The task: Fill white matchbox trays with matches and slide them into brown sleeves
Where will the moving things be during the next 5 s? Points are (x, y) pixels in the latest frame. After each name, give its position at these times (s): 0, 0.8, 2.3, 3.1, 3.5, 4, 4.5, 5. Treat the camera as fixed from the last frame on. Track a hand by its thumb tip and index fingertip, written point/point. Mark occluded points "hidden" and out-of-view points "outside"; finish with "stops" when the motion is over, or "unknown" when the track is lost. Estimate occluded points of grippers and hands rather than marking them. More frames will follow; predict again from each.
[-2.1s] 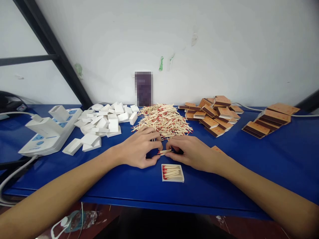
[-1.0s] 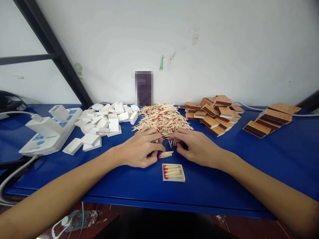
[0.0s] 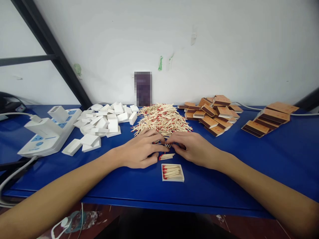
right hand: (174, 145)/(165, 146) (175, 145)/(170, 145) (176, 148)/(171, 148) (176, 144)/(178, 148) (179, 144)/(174, 148) (180, 146)/(172, 148) (179, 143)/(171, 144) (177, 146)/(170, 148)

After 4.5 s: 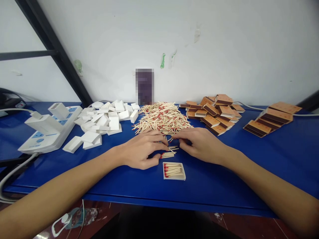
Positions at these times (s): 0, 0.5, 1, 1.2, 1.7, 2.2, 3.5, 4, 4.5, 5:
left hand: (160, 156)/(171, 154) (159, 155)/(172, 149) (160, 154)/(171, 149) (161, 155)/(169, 151) (161, 150)/(166, 149) (165, 151)/(167, 150) (160, 152)/(166, 151) (162, 153)/(166, 151) (162, 152)/(166, 151) (161, 149)/(166, 151)
right hand: (180, 142)/(172, 142) (179, 145)/(171, 147) (176, 146)/(172, 149) (174, 146)/(172, 148) (184, 145)/(181, 146) (179, 147)/(178, 150) (178, 151)/(179, 152) (171, 154)/(177, 152) stops

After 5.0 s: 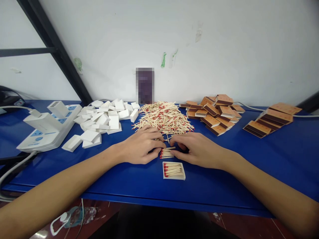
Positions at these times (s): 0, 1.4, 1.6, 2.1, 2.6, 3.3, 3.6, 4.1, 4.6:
left hand: (161, 149)/(166, 151) (161, 149)/(165, 150) (161, 149)/(166, 151) (164, 159)/(166, 151) (164, 152)/(163, 148) (164, 152)/(160, 149) (164, 151)/(159, 149) (172, 156)/(161, 149) (169, 154)/(159, 149)
right hand: (171, 152)/(176, 151) (171, 149)/(176, 151) (171, 150)/(177, 151) (170, 159)/(174, 152) (169, 152)/(174, 153) (170, 151)/(174, 155) (169, 151)/(173, 153) (170, 151)/(173, 153) (169, 147)/(176, 151)

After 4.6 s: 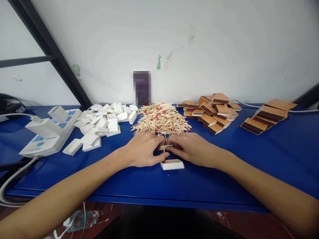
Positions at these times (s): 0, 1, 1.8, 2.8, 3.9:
white matchbox tray: (172, 165) (170, 161) (172, 169) (167, 166) (166, 171)
left hand: (168, 155)/(158, 149) (166, 154)/(159, 153) (165, 156)/(160, 153) (159, 153)/(156, 159) (156, 158)/(159, 149)
right hand: (168, 148)/(175, 151) (169, 148)/(174, 151) (169, 149)/(175, 151) (169, 149)/(172, 151) (172, 155)/(165, 149)

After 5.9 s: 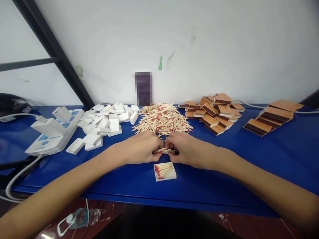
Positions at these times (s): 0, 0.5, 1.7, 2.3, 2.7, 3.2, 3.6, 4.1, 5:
white matchbox tray: (165, 172) (165, 172) (165, 172) (165, 172) (165, 172) (158, 175) (157, 174) (156, 172) (159, 172)
small bunch of red-tipped matches: (165, 151) (165, 148) (168, 164) (166, 167) (162, 169) (160, 171) (159, 171) (157, 168) (161, 169)
left hand: (157, 153)/(156, 156) (155, 151)/(156, 154) (162, 171)/(156, 177) (153, 170)/(160, 175) (153, 168)/(163, 171) (153, 167)/(154, 173) (153, 166)/(151, 171) (140, 158)/(141, 161) (154, 171)/(156, 174)
right hand: (172, 154)/(173, 154) (172, 154)/(174, 154) (175, 168)/(176, 168) (173, 168)/(171, 168) (172, 169)/(170, 169) (169, 169)/(168, 171) (170, 169)/(169, 175) (170, 166)/(169, 171) (171, 173)/(163, 162)

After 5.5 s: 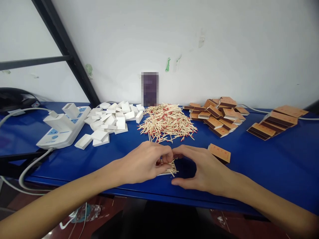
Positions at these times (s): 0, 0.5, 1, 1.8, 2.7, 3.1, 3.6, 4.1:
white matchbox tray: (166, 169) (167, 165) (168, 166) (168, 167) (168, 168) (168, 168) (164, 164) (161, 162)
small bunch of red-tipped matches: (169, 168) (168, 164) (169, 165) (168, 166) (169, 167) (168, 168) (164, 164) (161, 162)
left hand: (168, 166)/(168, 165) (169, 175)/(171, 160) (167, 172)/(170, 164) (167, 173)/(170, 165) (168, 176)/(166, 168) (168, 175)/(163, 169) (161, 171)/(162, 163) (158, 170)/(161, 161)
right hand: (173, 180)/(169, 160) (178, 166)/(176, 164) (180, 168)/(175, 168) (177, 166)/(173, 167) (181, 166)/(174, 170) (176, 166)/(176, 172) (180, 156)/(170, 147) (181, 161)/(184, 162)

